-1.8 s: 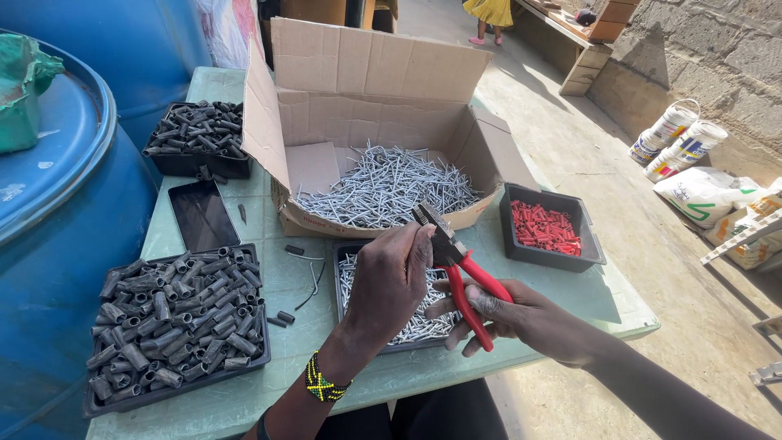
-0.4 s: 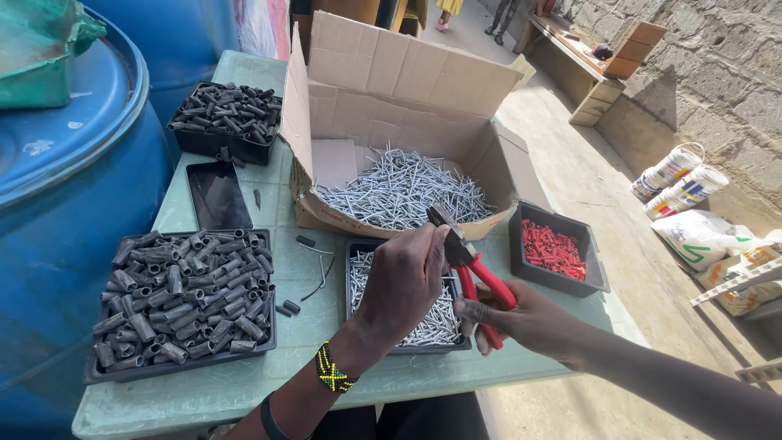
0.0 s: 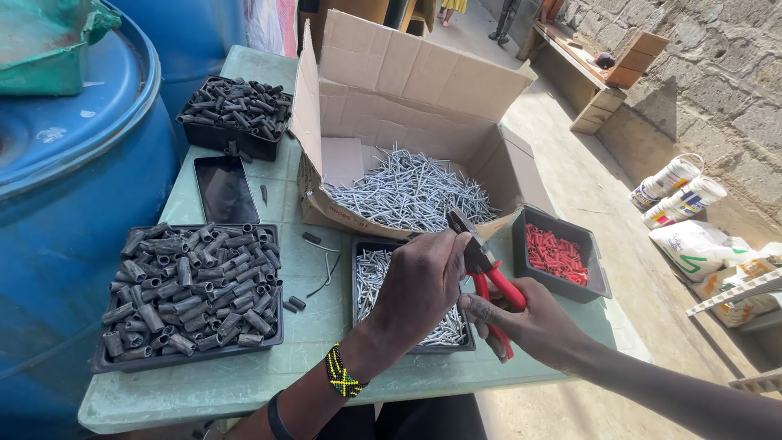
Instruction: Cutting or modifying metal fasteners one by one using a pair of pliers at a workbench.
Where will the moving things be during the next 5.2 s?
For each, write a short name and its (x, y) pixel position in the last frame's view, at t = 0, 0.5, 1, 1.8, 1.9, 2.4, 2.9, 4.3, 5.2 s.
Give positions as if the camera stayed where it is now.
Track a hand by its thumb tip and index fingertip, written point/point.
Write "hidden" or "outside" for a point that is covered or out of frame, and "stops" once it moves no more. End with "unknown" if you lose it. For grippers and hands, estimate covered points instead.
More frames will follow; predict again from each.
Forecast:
red-handled pliers: (481, 265) (475, 264) (482, 263) (488, 277) (486, 281) (486, 265) (485, 266) (507, 273) (502, 270)
left hand: (468, 242)/(453, 266) (462, 236)/(448, 261) (463, 235)/(457, 267) (448, 223)/(447, 266) (446, 221)/(444, 265) (435, 219)/(417, 261) (433, 226)/(421, 267) (394, 219)/(398, 227) (380, 180)/(392, 177)
right hand: (461, 304)/(485, 334) (472, 287)/(462, 319) (492, 293)/(473, 318) (499, 303)/(479, 326) (495, 307)/(477, 334) (511, 304)/(491, 295) (529, 299)/(516, 268) (526, 304)/(478, 285) (511, 302)/(474, 284)

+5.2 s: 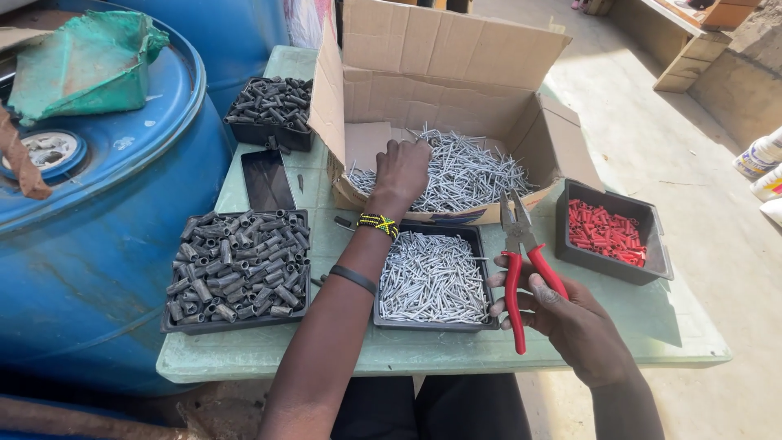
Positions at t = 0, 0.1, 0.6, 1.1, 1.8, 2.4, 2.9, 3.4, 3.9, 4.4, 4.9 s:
red-handled pliers: (523, 247) (519, 249) (517, 255) (518, 258) (513, 269) (510, 271) (509, 273) (523, 266) (491, 257) (486, 267) (504, 292)
silver nail: hidden hidden hidden hidden hidden hidden hidden hidden (468, 217) (455, 236) (495, 255)
left hand: (409, 163)/(421, 159) (418, 166)/(421, 161) (407, 152)/(420, 142) (418, 143)/(415, 138) (414, 164)/(438, 163) (445, 159)/(444, 153) (444, 158)/(440, 155) (417, 156)/(457, 122) (470, 220)/(470, 206) (466, 239)/(464, 228) (497, 257)/(474, 268)
right hand: (530, 279)/(496, 262) (529, 283)/(492, 265) (527, 296)/(495, 273) (528, 297)/(496, 276) (527, 311)/(493, 291) (523, 311)/(490, 295) (522, 307)/(486, 289) (538, 301)/(495, 279) (507, 288)/(473, 264) (491, 294)/(467, 276) (487, 307)/(463, 324)

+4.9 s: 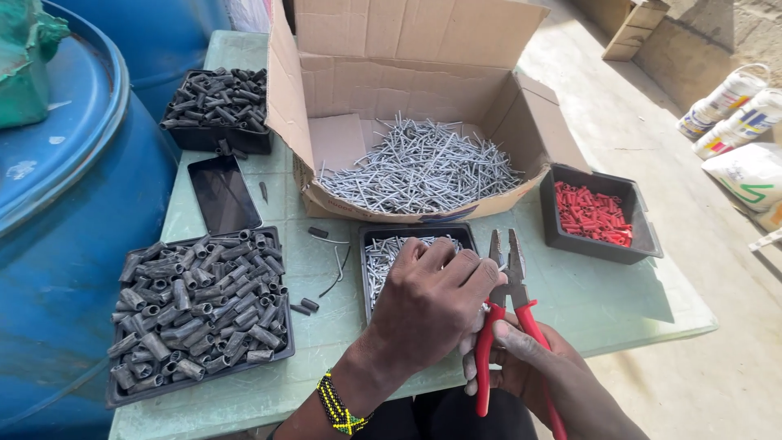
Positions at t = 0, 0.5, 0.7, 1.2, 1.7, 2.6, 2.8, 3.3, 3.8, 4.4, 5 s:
red-handled pliers: (510, 302) (532, 322) (534, 325) (527, 312) (532, 324) (522, 318) (525, 318) (523, 324) (520, 302) (497, 291) (479, 284)
silver nail: (502, 266) (523, 295) (526, 299) (515, 284) (527, 301) hidden hidden hidden (511, 273) (485, 248) (469, 243)
left hand: (505, 268)/(479, 283) (532, 299)/(497, 311) (533, 302)/(504, 314) (524, 284)/(494, 307) (535, 299)/(503, 321) (521, 286)/(497, 316) (528, 291)/(498, 313) (531, 304)/(522, 315) (502, 280)/(505, 282) (480, 253)/(470, 269) (462, 244)/(438, 268)
right hand: (494, 322)/(467, 341) (498, 340)/(493, 368) (502, 335)/(494, 379) (506, 360)/(491, 384) (492, 349)/(488, 395) (486, 347)/(470, 387) (485, 370)/(481, 402) (477, 355)/(477, 394) (510, 343)/(490, 380) (494, 327)/(445, 327) (496, 338)/(441, 303)

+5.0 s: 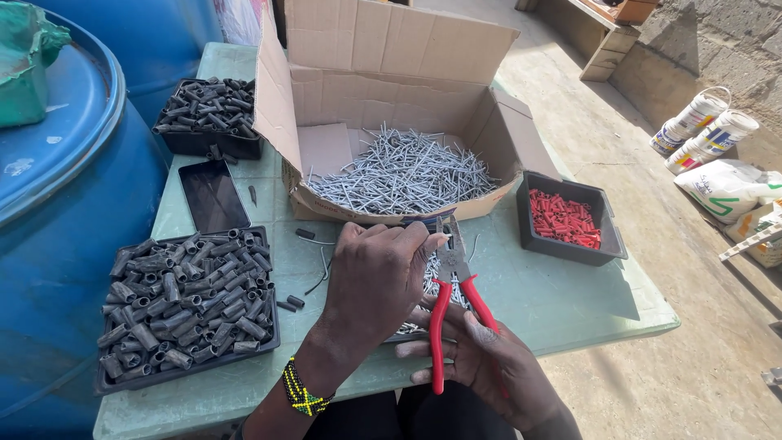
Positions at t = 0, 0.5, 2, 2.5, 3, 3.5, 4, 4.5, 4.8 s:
red-handled pliers: (455, 275) (457, 282) (484, 280) (459, 288) (458, 287) (456, 292) (493, 303) (482, 292) (485, 291)
left hand: (438, 237)/(417, 259) (445, 251)/(419, 273) (426, 242)/(402, 275) (439, 246)/(418, 271) (426, 277)/(426, 278) (428, 271)/(431, 275) (458, 272)/(456, 297) (443, 269)/(445, 287) (467, 269)/(451, 284)
right hand: (469, 322)/(421, 295) (473, 329)/(422, 308) (517, 399)/(484, 346) (480, 333)/(432, 291) (464, 326)/(443, 302) (447, 326)/(428, 316) (452, 343)/(459, 380) (450, 354)/(437, 369) (447, 345)/(444, 369)

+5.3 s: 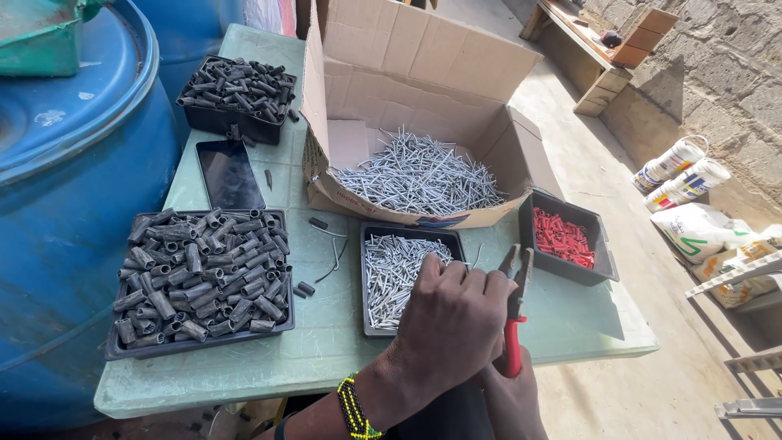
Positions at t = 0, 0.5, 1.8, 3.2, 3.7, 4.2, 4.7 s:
red-handled pliers: (510, 314) (502, 300) (491, 306) (470, 266) (459, 265) (461, 264) (474, 265)
left hand: (514, 286)/(490, 298) (508, 270)/(477, 288) (492, 278)/(473, 295) (458, 238)/(447, 258) (445, 235)/(435, 256) (447, 234)/(439, 256) (456, 235)/(447, 258)
right hand: (471, 352)/(483, 350) (459, 334)/(461, 349) (460, 357)/(452, 386) (442, 288)/(436, 314) (438, 290)/(434, 327) (440, 291)/(438, 321) (447, 286)/(452, 314)

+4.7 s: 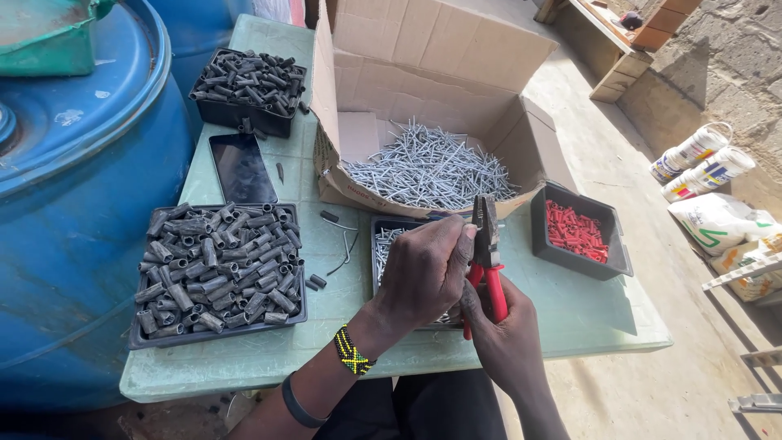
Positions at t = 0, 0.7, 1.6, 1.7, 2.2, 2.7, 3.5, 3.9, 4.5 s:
red-handled pliers: (486, 260) (536, 219) (510, 208) (513, 219) (503, 246) (515, 224) (497, 235) (489, 262) (501, 282)
silver nail: hidden hidden (544, 185) (547, 201) (542, 237) hidden hidden hidden hidden
left hand: (469, 231)/(460, 253) (508, 266)/(482, 227) (474, 219)/(456, 209) (469, 222)/(452, 211) (449, 242)/(439, 228) (466, 308)/(443, 252) (466, 214)/(464, 229) (475, 224)/(467, 243) (445, 240)/(442, 227)
right hand: (459, 280)/(464, 309) (528, 230)/(488, 236) (491, 197)/(477, 203) (486, 197)/(475, 207) (474, 213)/(469, 234) (466, 206)/(476, 235) (484, 250)/(491, 277) (482, 264)/(450, 284) (497, 311)/(460, 284)

